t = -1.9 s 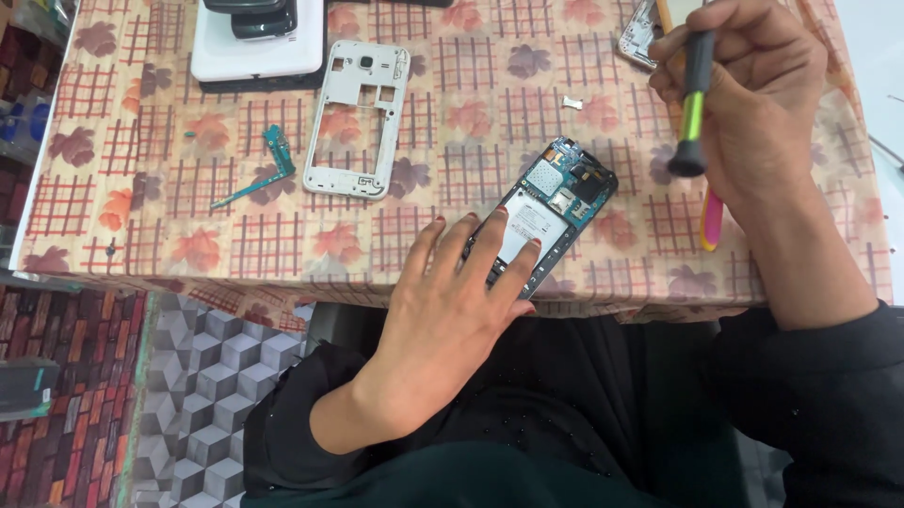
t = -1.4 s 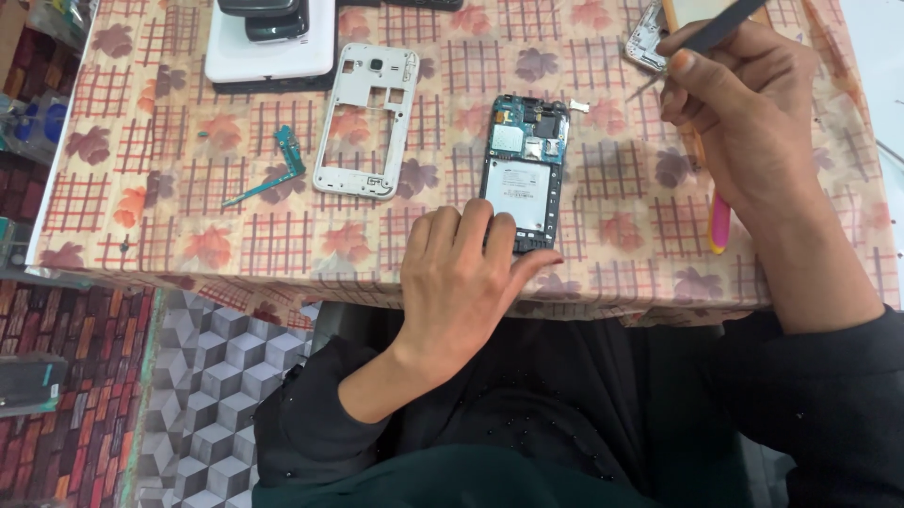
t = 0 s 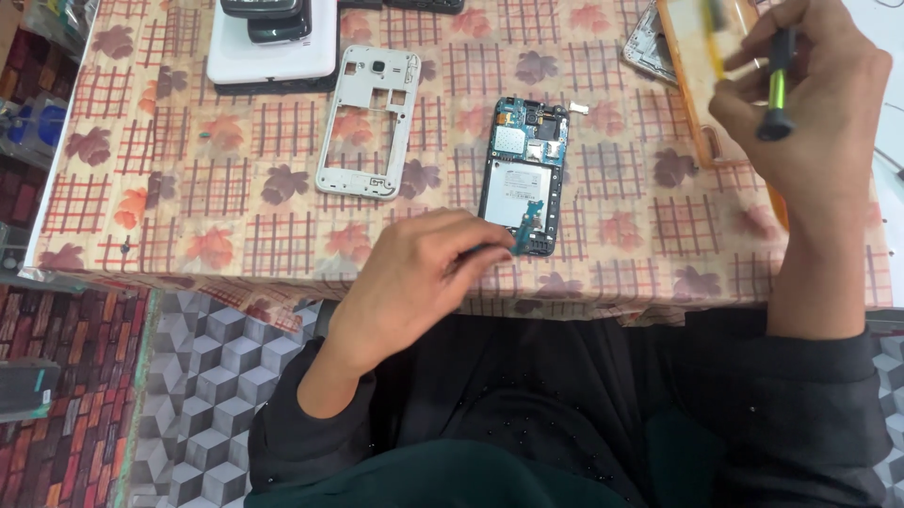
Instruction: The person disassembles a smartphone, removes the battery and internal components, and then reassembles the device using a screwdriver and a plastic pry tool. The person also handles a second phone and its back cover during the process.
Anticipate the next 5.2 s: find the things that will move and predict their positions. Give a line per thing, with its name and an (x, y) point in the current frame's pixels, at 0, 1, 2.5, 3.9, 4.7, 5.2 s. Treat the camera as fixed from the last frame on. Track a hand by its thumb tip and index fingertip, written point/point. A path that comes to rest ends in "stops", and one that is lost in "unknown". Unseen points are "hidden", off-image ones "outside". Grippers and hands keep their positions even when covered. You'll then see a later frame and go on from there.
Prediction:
black and green screwdriver: (781, 59) (640, 200) (651, 176) (656, 159) (652, 168) (599, 210)
yellow and pink toothbrush: (737, 106) (625, 215) (629, 172) (641, 151) (632, 159) (595, 193)
blue L-shaped flex circuit board: (525, 233) (513, 216) (500, 228) (486, 193) (419, 186) (475, 196)
left hand: (502, 257)/(501, 241) (502, 243)/(494, 231) (476, 209)/(469, 207) (457, 196)/(459, 156) (462, 188)/(410, 122) (467, 192)/(489, 136)
right hand: (718, 94)/(747, 59) (602, 226)/(600, 206) (621, 178)/(626, 163) (615, 153)/(628, 142) (618, 159)/(637, 149) (580, 211)/(582, 203)

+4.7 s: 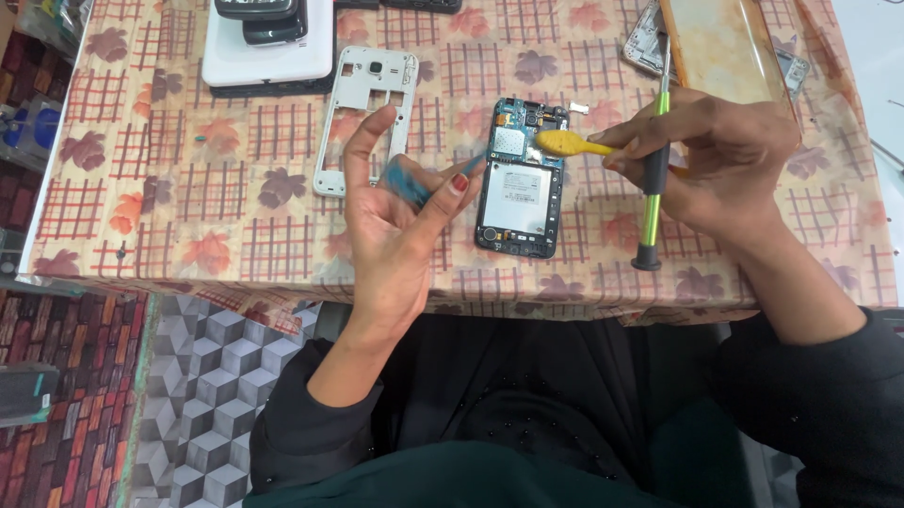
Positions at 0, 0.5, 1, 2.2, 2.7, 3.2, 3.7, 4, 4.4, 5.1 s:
black and green screwdriver: (655, 167) (601, 209) (585, 223) (588, 232) (601, 199) (630, 163) (639, 207) (618, 197) (611, 181) (638, 111)
yellow and pink toothbrush: (638, 159) (598, 194) (592, 197) (587, 206) (601, 171) (632, 139) (629, 174) (619, 165) (617, 160) (685, 135)
blue L-shaped flex circuit board: (418, 188) (475, 197) (479, 202) (473, 206) (471, 207) (476, 199) (483, 218) (484, 219) (483, 220) (464, 226)
left hand: (461, 188)/(407, 120) (467, 193)/(489, 134) (476, 193)/(507, 140) (463, 186)/(494, 130) (463, 184)/(494, 132) (475, 192)/(505, 142) (484, 243)/(548, 212) (489, 230)/(544, 197) (490, 227)/(542, 194) (448, 244)/(502, 161)
right hand: (621, 157)/(639, 147) (582, 210)/(584, 202) (577, 200)/(567, 206) (566, 205)/(571, 212) (566, 172)/(577, 184) (598, 141)/(612, 151) (586, 181)/(612, 187) (580, 167)/(594, 173) (591, 159)/(601, 165) (669, 110)/(650, 53)

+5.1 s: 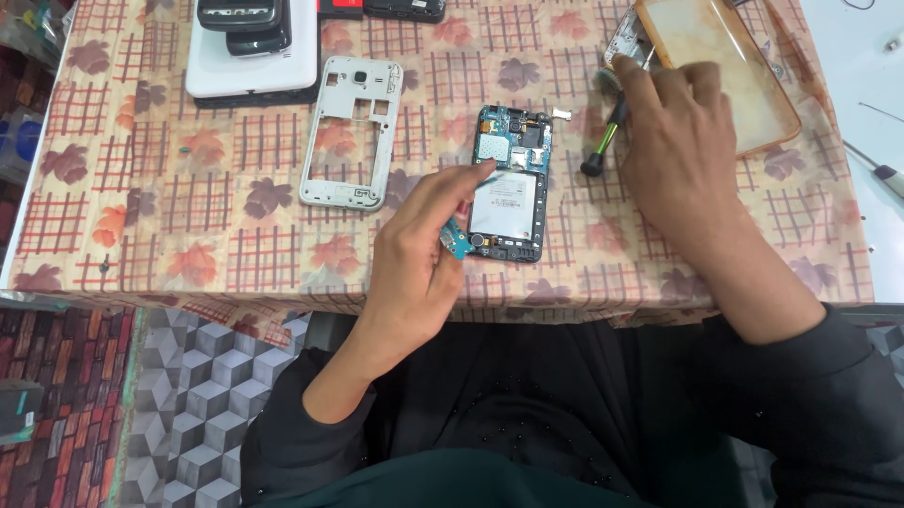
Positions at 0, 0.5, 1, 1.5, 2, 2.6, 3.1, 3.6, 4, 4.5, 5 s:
black and green screwdriver: (619, 116) (659, 91) stops
yellow and pink toothbrush: (664, 138) (647, 80) stops
blue L-shaped flex circuit board: (452, 230) (457, 208) (558, 252) (541, 248) stops
left hand: (437, 248)/(488, 166) (462, 218)/(484, 179) (468, 211)/(479, 157) (489, 234)/(499, 219) (493, 240)/(501, 227) (497, 245)/(502, 233) (496, 244)/(500, 234) (494, 244)/(497, 233) (496, 244)/(501, 234) (483, 245)/(494, 234) (493, 256)/(498, 240)
right hand: (648, 115)/(629, 60) (515, 178)/(514, 168) (588, 185)/(575, 179) (573, 181)/(552, 173) (561, 189)/(544, 176) (556, 195)/(546, 176) (559, 178)/(548, 160) (564, 183)/(581, 173) (559, 186)/(577, 174) (560, 187)/(577, 175) (552, 193)/(565, 188)

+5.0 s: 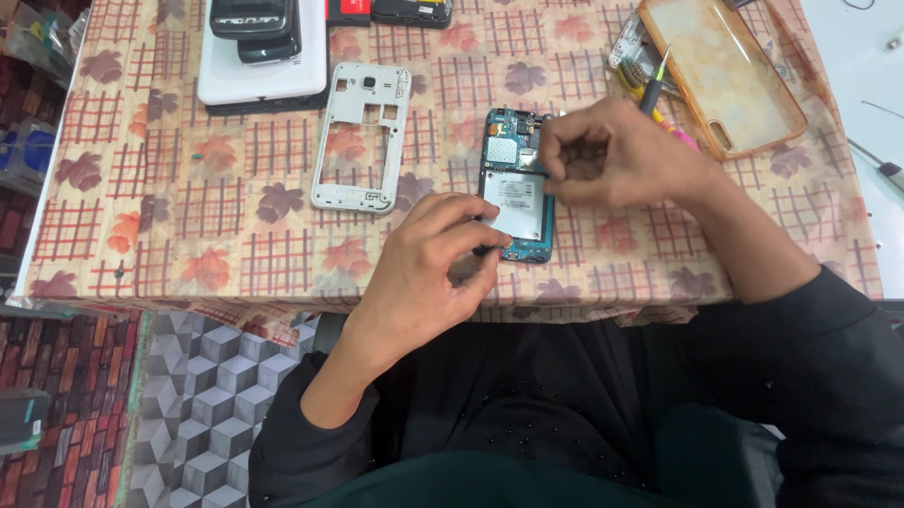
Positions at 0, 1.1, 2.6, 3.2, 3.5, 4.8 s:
left hand: (494, 257)/(500, 241) (496, 257)/(490, 239) (492, 258)/(480, 246) (493, 259)/(478, 246) (502, 269)/(490, 237) (505, 264)/(483, 249)
right hand: (552, 194)/(565, 189) (558, 230)/(515, 242) (546, 244)/(512, 240) (554, 253)/(513, 239) (559, 247)/(515, 241) (559, 255)/(521, 247)

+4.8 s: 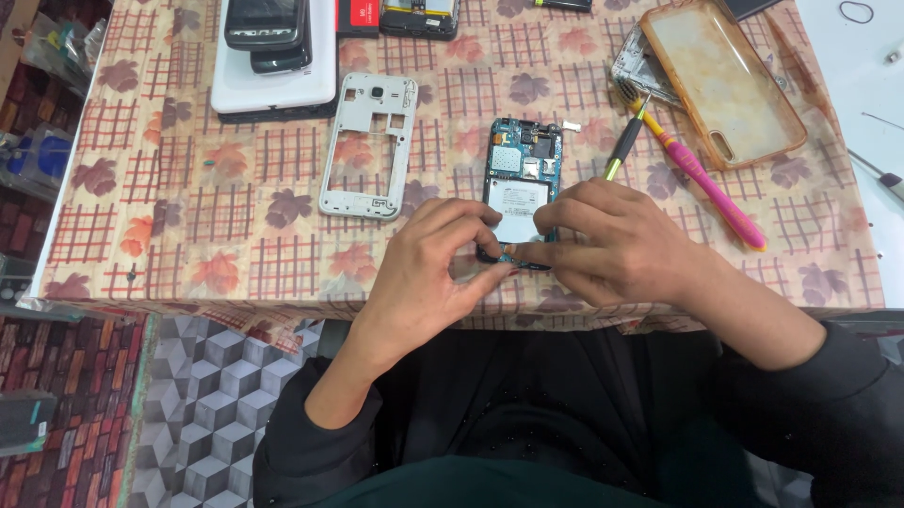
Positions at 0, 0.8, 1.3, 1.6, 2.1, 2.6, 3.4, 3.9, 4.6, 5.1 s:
right hand: (560, 262)/(522, 253) (559, 262)/(521, 251) (554, 263)/(518, 257) (561, 256)/(515, 250) (572, 243)/(515, 242) (570, 255)/(522, 250) (570, 252)/(519, 248) (579, 239)/(516, 243) (568, 251)/(519, 244) (559, 252)/(532, 247)

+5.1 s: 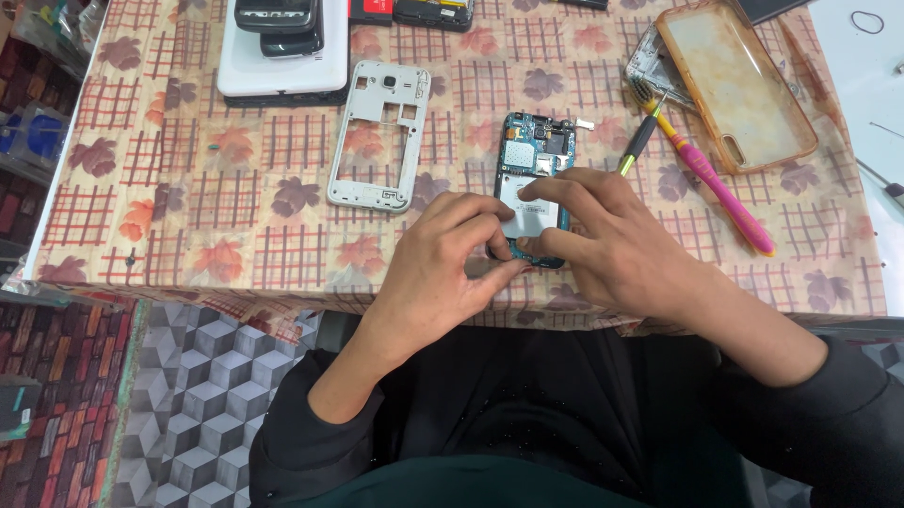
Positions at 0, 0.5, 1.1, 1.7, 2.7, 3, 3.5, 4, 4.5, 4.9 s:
blue L-shaped flex circuit board: (545, 260) (560, 240) (553, 245) (558, 252) stops
white phone midframe: (379, 135) (379, 135) (379, 135) (379, 135) (379, 135) (379, 135) (379, 135) (385, 141) (442, 165) (460, 178)
translucent orange phone case: (736, 87) (736, 87) (736, 87) (736, 87) (740, 89) (765, 96) (796, 89) (826, 90) stops
left hand: (520, 269)/(496, 256) (518, 268)/(498, 247) (520, 268)/(511, 239) (524, 273)/(516, 251) (512, 265)/(509, 272) (513, 265)/(512, 267) (523, 266)/(521, 255) (431, 209)/(397, 169) (499, 216)/(433, 205) (491, 242)/(427, 207)
right hand: (571, 251)/(545, 245) (556, 297)/(527, 254) (558, 301)/(529, 243) (632, 173)/(607, 172) (710, 98)/(748, 16) (798, 78)/(830, 15) (737, 87)/(737, 34) (739, 77)/(752, 25) (721, 81)/(746, 20) (717, 87)/(742, 31)

